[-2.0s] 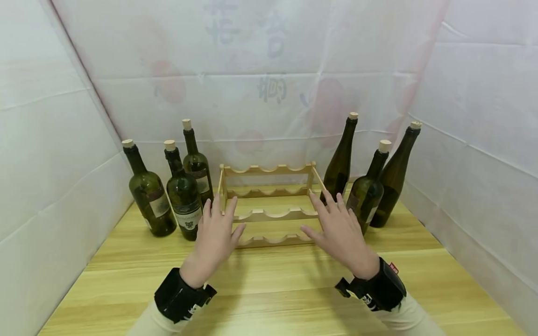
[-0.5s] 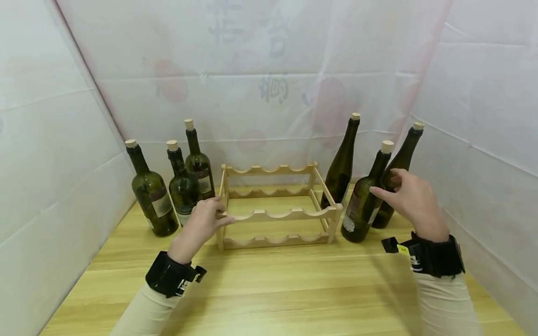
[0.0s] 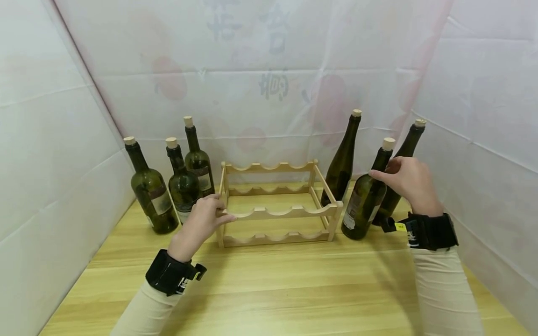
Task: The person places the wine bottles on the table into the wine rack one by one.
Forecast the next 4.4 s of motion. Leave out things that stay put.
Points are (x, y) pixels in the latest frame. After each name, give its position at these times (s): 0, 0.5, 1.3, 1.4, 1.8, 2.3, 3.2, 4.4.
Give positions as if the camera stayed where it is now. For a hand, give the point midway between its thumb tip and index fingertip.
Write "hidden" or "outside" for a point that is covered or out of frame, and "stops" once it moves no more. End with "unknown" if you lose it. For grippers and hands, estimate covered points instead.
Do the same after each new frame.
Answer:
green wine bottle with rounded shoulders and gray label: (368, 193) (368, 193) (369, 194) (369, 194) (367, 194) (368, 194) (376, 200) (348, 226)
right hand: (385, 173) (385, 171) (384, 170) (384, 170) (381, 182) (377, 186) (378, 196) (342, 225)

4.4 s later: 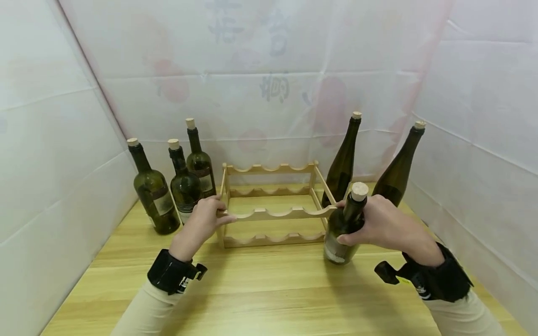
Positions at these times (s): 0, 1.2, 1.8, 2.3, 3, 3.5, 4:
green wine bottle with rounded shoulders and gray label: (346, 227) (320, 257) (313, 264) (315, 245) (310, 221) (306, 215) (305, 215)
right hand: (341, 226) (315, 270) (311, 275) (312, 256) (308, 234) (309, 226) (313, 228)

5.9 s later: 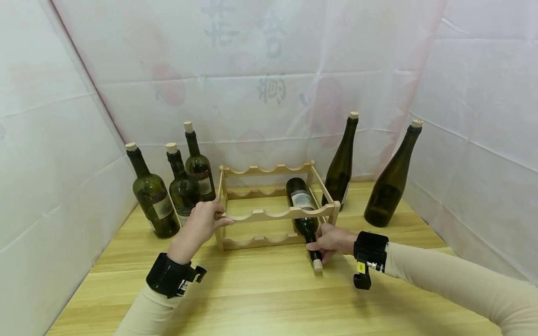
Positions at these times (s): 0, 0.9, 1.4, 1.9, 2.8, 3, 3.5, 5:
tall tapered green wine bottle with white label: (393, 178) (393, 178) (393, 178) (393, 178) (394, 179) (394, 178) (395, 178) (365, 197)
right hand: (319, 247) (317, 248) (350, 230) (395, 217) (398, 183) (397, 185) (394, 189) (365, 209)

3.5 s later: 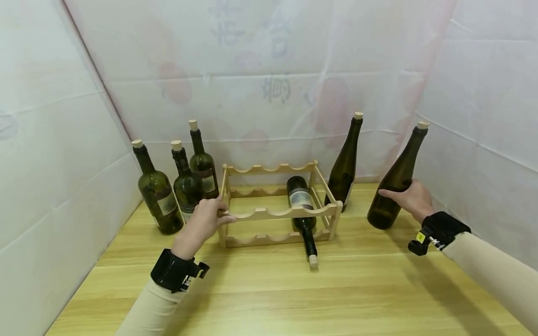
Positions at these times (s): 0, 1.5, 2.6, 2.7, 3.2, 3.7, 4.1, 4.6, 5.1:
tall tapered green wine bottle with white label: (398, 180) (367, 198) (303, 226) (297, 229) (286, 237) (284, 257) (285, 266) (281, 258) (277, 250)
right hand: (398, 191) (367, 211) (304, 240) (299, 241) (288, 242) (284, 251) (283, 256) (281, 244) (280, 241)

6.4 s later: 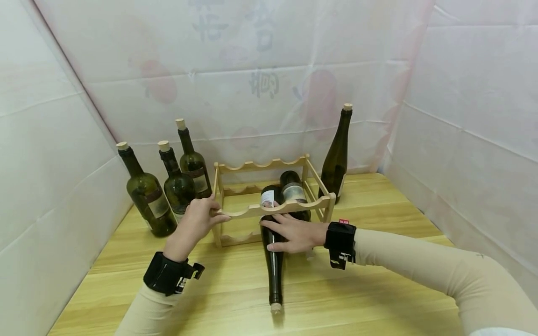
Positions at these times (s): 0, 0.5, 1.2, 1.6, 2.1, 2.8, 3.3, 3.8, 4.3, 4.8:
tall tapered green wine bottle with white label: (273, 237) (272, 219) (272, 219) (271, 219) (272, 219) (270, 213) stops
right hand: (267, 237) (274, 231) (284, 246) (288, 254) (280, 255) (278, 248) (281, 254) stops

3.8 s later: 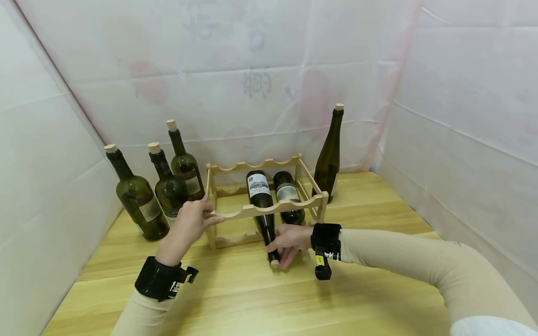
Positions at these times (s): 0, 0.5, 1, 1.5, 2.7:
right hand: (275, 254) (273, 254) (274, 254) (276, 250) (330, 160)

